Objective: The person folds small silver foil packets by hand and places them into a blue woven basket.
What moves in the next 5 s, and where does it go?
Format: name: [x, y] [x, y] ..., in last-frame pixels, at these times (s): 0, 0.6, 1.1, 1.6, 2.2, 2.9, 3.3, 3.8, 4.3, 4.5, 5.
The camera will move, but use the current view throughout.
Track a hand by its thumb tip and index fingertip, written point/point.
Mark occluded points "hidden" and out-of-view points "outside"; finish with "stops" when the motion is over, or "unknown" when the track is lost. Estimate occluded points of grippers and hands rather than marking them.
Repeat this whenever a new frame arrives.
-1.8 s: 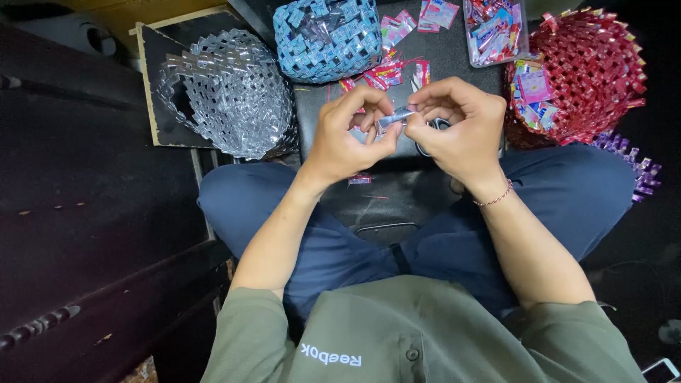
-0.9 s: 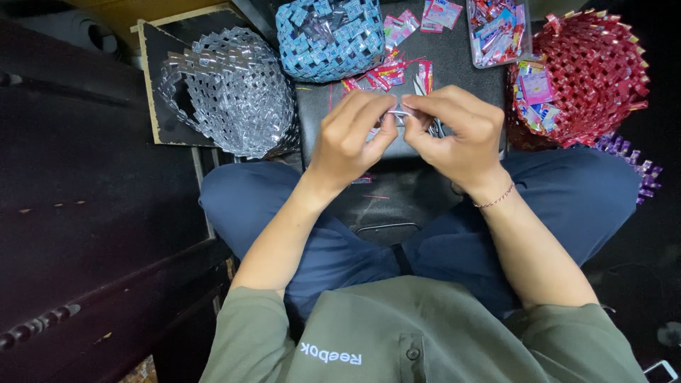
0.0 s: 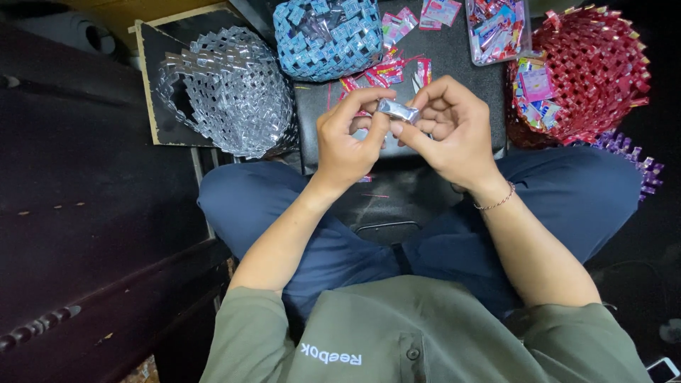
small silver foil packet: [398, 111] [400, 110] [406, 105] [404, 108] [385, 112] [400, 107] [408, 104] [406, 94] [405, 88] [407, 95] [414, 100]
left hand: [380, 109]/[392, 95] [379, 107]/[392, 98] [397, 123]/[395, 98] [386, 119]/[388, 102] [381, 115]/[379, 111] [400, 113]/[395, 100] [403, 118]/[393, 113] [393, 116]/[382, 101] [392, 116]/[385, 96] [397, 123]/[393, 103] [410, 124]/[403, 111]
right hand: [401, 122]/[417, 110] [407, 119]/[421, 107] [414, 118]/[427, 101] [415, 122]/[424, 100] [395, 105]/[391, 111] [410, 94]/[405, 94] [423, 91]/[416, 88] [421, 101]/[432, 73] [415, 106]/[423, 74] [418, 102]/[420, 77] [422, 105]/[419, 84]

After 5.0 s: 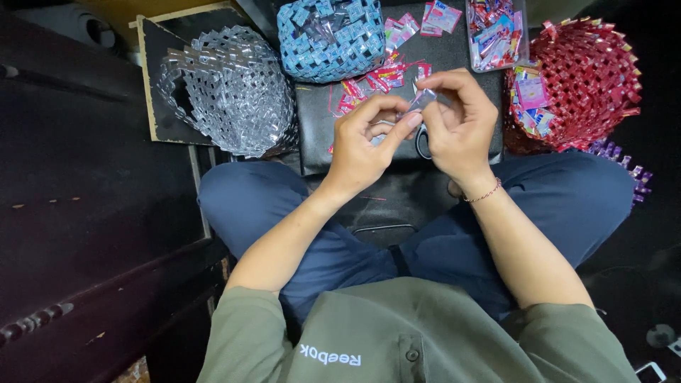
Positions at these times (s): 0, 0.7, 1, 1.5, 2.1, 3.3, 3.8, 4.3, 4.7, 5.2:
small silver foil packet: [420, 101] [419, 97] [414, 100] [404, 105] [402, 98] [394, 89] [396, 95] [401, 93] [394, 95] [387, 83]
left hand: [415, 125]/[409, 112] [405, 117]/[393, 107] [401, 119]/[395, 104] [411, 124]/[404, 95] [393, 114]/[394, 101] [390, 92]/[393, 87] [389, 91]/[393, 81] [395, 92]/[402, 80] [385, 90]/[394, 76] [372, 79]/[371, 62]
right hand: [427, 107]/[426, 85] [429, 103]/[429, 81] [422, 108]/[432, 91] [421, 107]/[439, 85] [425, 98]/[440, 83] [393, 109]/[388, 105] [391, 114]/[388, 108] [398, 116]/[393, 110] [394, 117]/[392, 110] [401, 114]/[399, 90]

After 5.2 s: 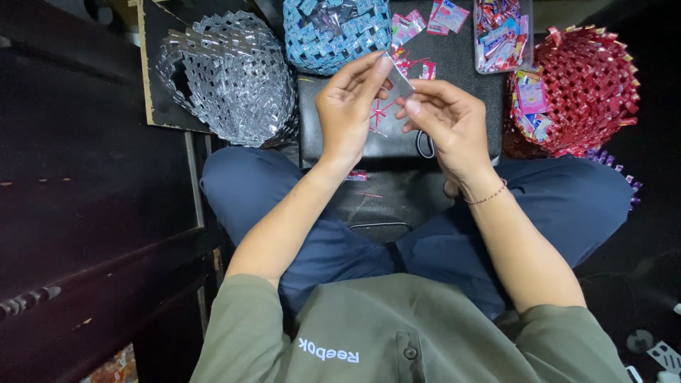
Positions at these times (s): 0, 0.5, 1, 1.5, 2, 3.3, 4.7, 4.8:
small silver foil packet: [399, 78] [411, 80] [410, 80] [404, 84] [405, 93] [357, 19] hidden hidden
pink printed foil packet: [401, 30] [401, 30] [401, 30] [401, 30] [401, 30] [401, 30] [398, 17] [398, 16]
left hand: [384, 73]/[384, 56] [395, 82]/[392, 67] [411, 99]/[409, 73] [408, 96]/[407, 86] [394, 89]/[399, 87] [375, 115]/[365, 109] [375, 135]/[362, 127] [377, 136]/[362, 126]
right hand: [410, 111]/[410, 86] [422, 94]/[422, 88] [431, 86]/[429, 73] [419, 97]/[421, 84] [421, 92]/[421, 86] [368, 27]/[367, 7] [394, 27]/[394, 18] [396, 16]/[398, 9]

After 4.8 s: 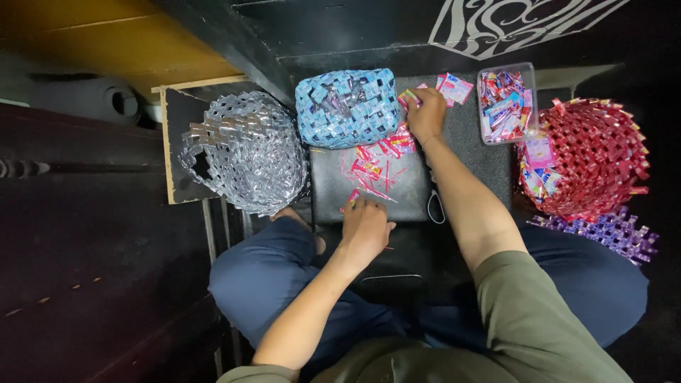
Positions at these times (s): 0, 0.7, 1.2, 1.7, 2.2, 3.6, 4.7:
pink printed foil packet: [409, 100] [408, 160] [405, 204] [410, 216] [421, 205] [395, 188] [418, 193]
left hand: [393, 225]/[378, 212] [389, 186]/[381, 165] [400, 199]/[396, 198] [415, 216]/[405, 194] [405, 221]/[399, 207] [403, 209]/[384, 170] [402, 208]/[404, 204]
right hand: [406, 99]/[408, 93] [403, 167]/[411, 128] [422, 211]/[426, 179] [428, 216]/[426, 202] [443, 210]/[451, 186] [438, 195]/[434, 186] [436, 196]/[433, 196]

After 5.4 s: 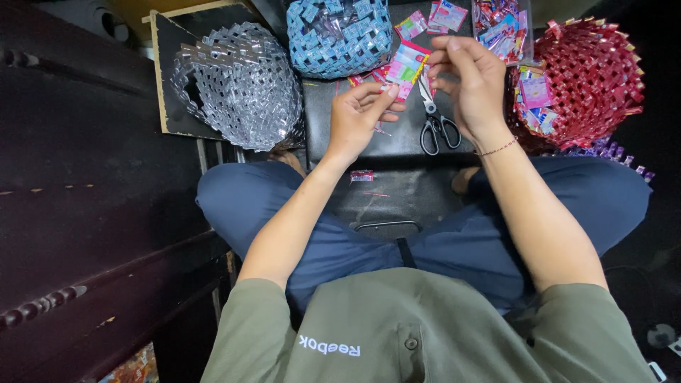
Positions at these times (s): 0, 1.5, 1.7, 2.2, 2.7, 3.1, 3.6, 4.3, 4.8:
pink printed foil packet: [405, 69] [394, 92] [397, 93] [397, 94] [399, 95] [406, 98] [408, 96] [414, 102] [416, 112]
left hand: [394, 94]/[395, 92] [384, 99]/[388, 76] [384, 101]/[388, 78] [386, 101]/[391, 80] [389, 104]/[389, 77] [402, 99]/[395, 73] [421, 121]/[404, 67] [420, 120]/[405, 78] [405, 120]/[400, 87]
right hand: [452, 47]/[437, 43] [416, 100]/[417, 67] [424, 89]/[420, 67] [424, 88]/[422, 68] [422, 90]/[427, 63] [416, 96]/[417, 72] [424, 86]/[420, 72] [400, 98]/[432, 84] [401, 106]/[419, 91]

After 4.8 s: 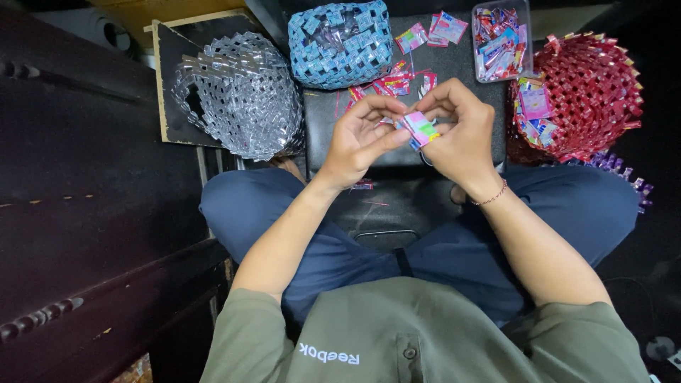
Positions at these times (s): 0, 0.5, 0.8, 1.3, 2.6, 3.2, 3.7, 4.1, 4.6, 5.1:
pink printed foil packet: [418, 129] [421, 137] [419, 141] [412, 142] [404, 109] [413, 108] [423, 108] [427, 114] [407, 101] [415, 104]
left hand: [408, 137]/[403, 104] [405, 135]/[402, 106] [407, 143]/[409, 109] [400, 140]/[406, 105] [395, 119]/[386, 96] [408, 119]/[408, 107] [418, 119]/[419, 104] [422, 129]/[421, 112] [404, 112]/[397, 101] [416, 115]/[403, 116]
right hand: [403, 121]/[422, 108] [417, 142]/[415, 101] [423, 145]/[416, 101] [427, 145]/[424, 98] [410, 125]/[424, 86] [415, 101]/[416, 101] [431, 99]/[431, 102] [433, 115]/[438, 104] [407, 115]/[416, 94] [424, 101]/[433, 100]

